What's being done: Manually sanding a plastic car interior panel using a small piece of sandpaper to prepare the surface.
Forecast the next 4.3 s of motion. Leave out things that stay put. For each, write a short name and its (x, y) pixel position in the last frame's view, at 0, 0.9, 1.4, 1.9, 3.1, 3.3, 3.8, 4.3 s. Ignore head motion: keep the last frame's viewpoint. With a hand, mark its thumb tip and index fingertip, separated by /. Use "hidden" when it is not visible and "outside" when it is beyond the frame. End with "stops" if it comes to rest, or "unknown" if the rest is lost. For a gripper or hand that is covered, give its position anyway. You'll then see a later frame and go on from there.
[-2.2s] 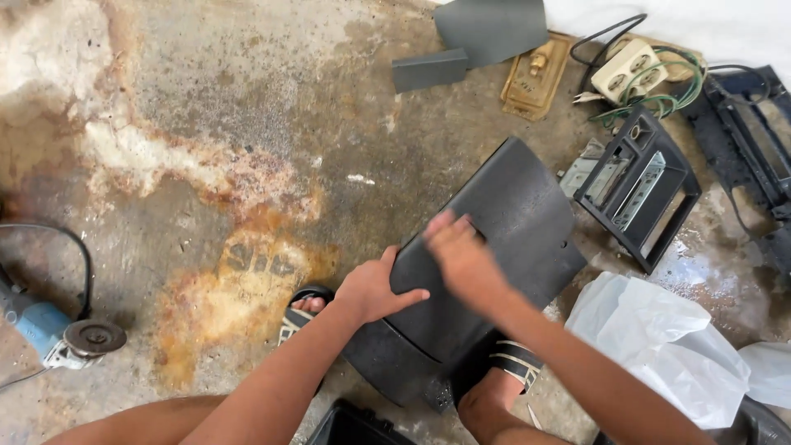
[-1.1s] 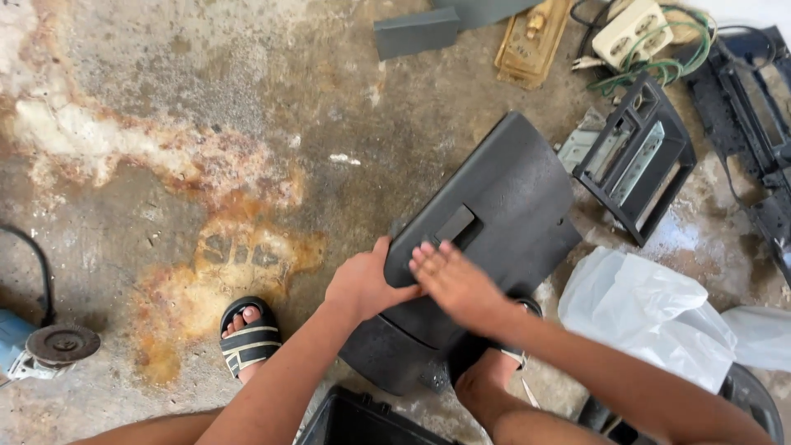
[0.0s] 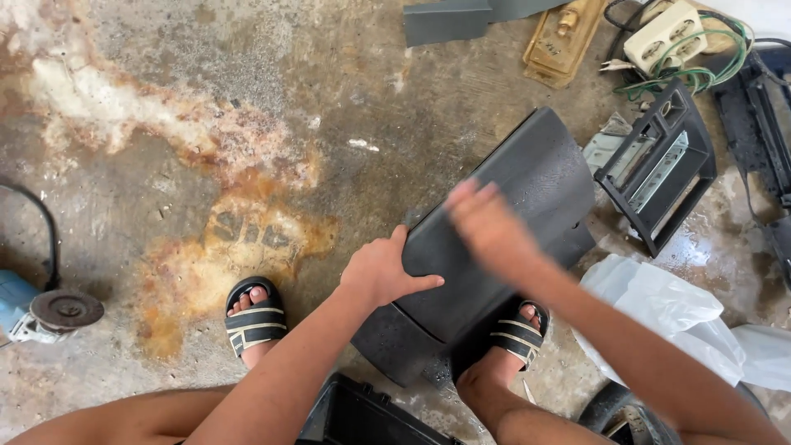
right hand: (478, 216)/(465, 191) (450, 255)/(435, 232) (533, 150)/(521, 125) (467, 230)/(444, 209) (537, 151)/(535, 121) (545, 162)/(537, 136) (501, 188)/(499, 158) (536, 150)/(541, 119)

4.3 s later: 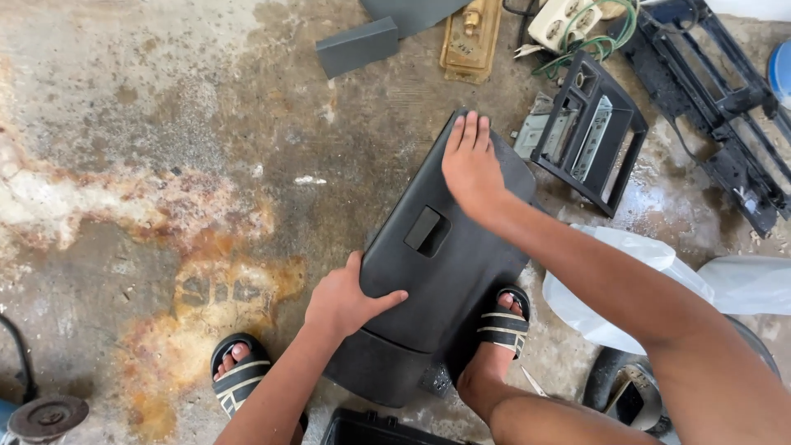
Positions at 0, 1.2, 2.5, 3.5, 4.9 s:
right hand: (465, 146)/(461, 116) (449, 197)/(439, 168) (443, 208)/(427, 184) (459, 184)/(458, 158) (490, 151)/(492, 124)

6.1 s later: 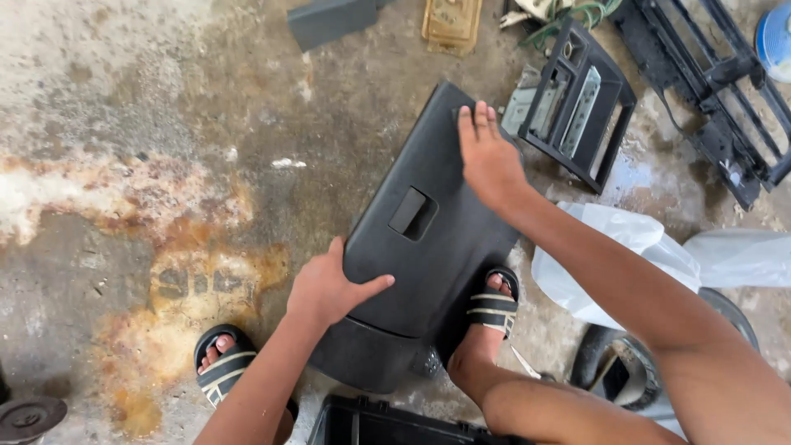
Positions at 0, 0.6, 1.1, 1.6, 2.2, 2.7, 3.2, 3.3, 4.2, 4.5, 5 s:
small folded piece of sandpaper: hidden hidden hidden hidden (468, 189) (442, 226) (433, 220) (430, 221) (478, 134) (473, 140) hidden
left hand: (389, 275)/(340, 243) (387, 276)/(338, 246) (387, 273)/(337, 242) (391, 286)/(351, 225) (391, 255)/(358, 207) (393, 252)/(358, 203) stops
right hand: (479, 150)/(467, 108) (474, 153)/(459, 132) (422, 209)/(400, 194) (466, 170)/(452, 145) (484, 208)/(468, 186) (452, 207)/(456, 218) (422, 207)/(447, 210) (417, 208)/(447, 220) (473, 111)/(497, 138) (461, 127)/(486, 149) (410, 184)/(438, 198)

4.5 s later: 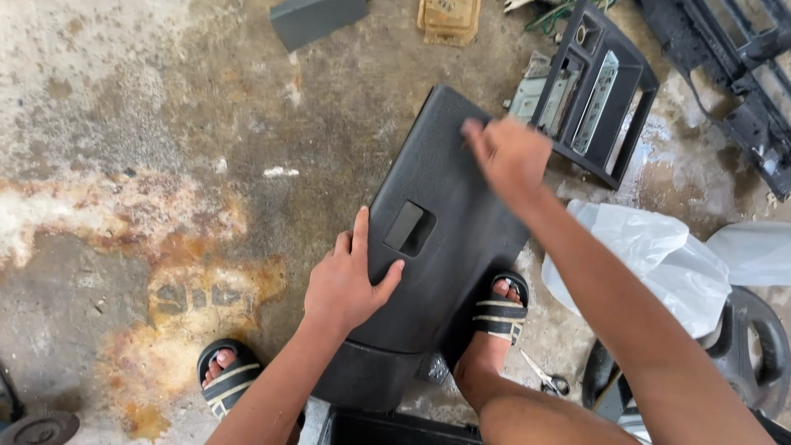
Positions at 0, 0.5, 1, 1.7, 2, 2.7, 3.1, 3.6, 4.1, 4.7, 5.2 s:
small folded piece of sandpaper: (480, 141) hidden hidden hidden hidden hidden hidden (476, 69) (478, 97) (480, 128) (483, 111)
right hand: (466, 127)/(495, 150) (411, 193)/(443, 207) (411, 167)/(441, 185) (420, 208)/(454, 217) (404, 184)/(436, 199) (403, 176)/(435, 187) (403, 131)/(435, 139) (474, 31)/(498, 58) (466, 102)/(484, 129) (479, 96)/(502, 130) (495, 74)/(501, 111)

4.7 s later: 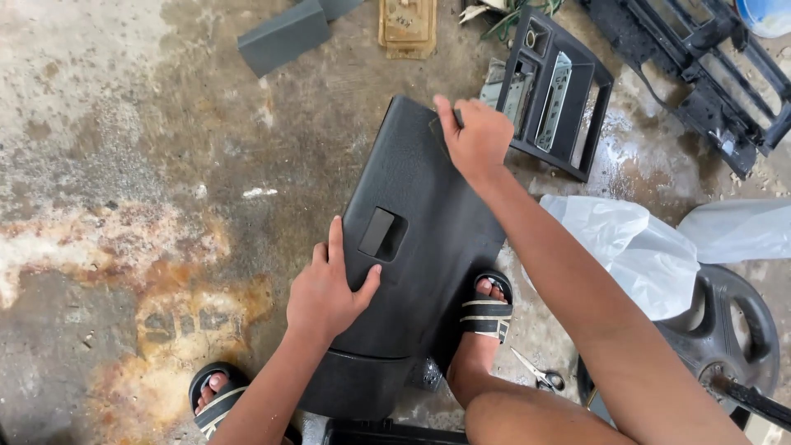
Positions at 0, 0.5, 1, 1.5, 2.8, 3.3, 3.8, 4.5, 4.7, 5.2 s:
small folded piece of sandpaper: (444, 131) (445, 115) (447, 145) (427, 180) (469, 135) (477, 137) hidden hidden hidden hidden
left hand: (375, 270)/(333, 222) (375, 268)/(332, 222) (376, 268)/(334, 222) (377, 271)/(333, 225) (378, 270)/(335, 222) (375, 269)/(332, 221) (376, 271)/(331, 223) (373, 270)/(329, 223) (366, 263)/(328, 220) (358, 252)/(335, 218)
right hand: (439, 102)/(464, 131) (451, 80)/(462, 114) (448, 117)/(460, 143) (420, 156)/(445, 179) (474, 105)/(481, 146) (479, 108)/(482, 146) (414, 84)/(427, 105) (432, 143)/(458, 170) (405, 185)/(435, 205) (382, 234)/(412, 241)

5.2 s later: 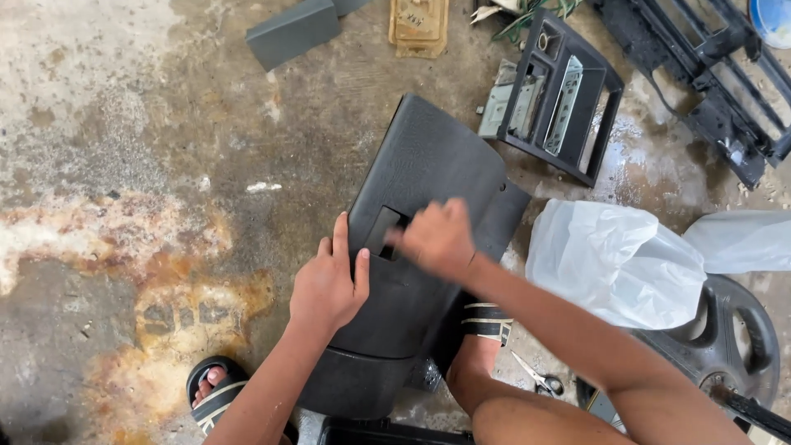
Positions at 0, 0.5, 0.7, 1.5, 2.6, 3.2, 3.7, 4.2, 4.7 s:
black plastic glove box panel: (408, 260) (406, 254) (402, 254) (404, 261) (387, 267) (399, 260) (395, 264) stops
left hand: (362, 252)/(339, 217) (365, 247)/(341, 213) (361, 248)/(339, 213) (354, 258)/(323, 220) (349, 277)/(307, 227) (352, 276)/(308, 229) (350, 277)/(307, 231) (345, 276)/(302, 226) (343, 275)/(302, 228)
right hand: (387, 235)/(417, 243) (434, 146)/(454, 170) (379, 246)/(404, 257) (398, 259)/(422, 273) (460, 149)/(466, 177) (400, 253)/(425, 258) (462, 147)/(473, 172) (461, 143)/(468, 174) (376, 270)/(404, 276)

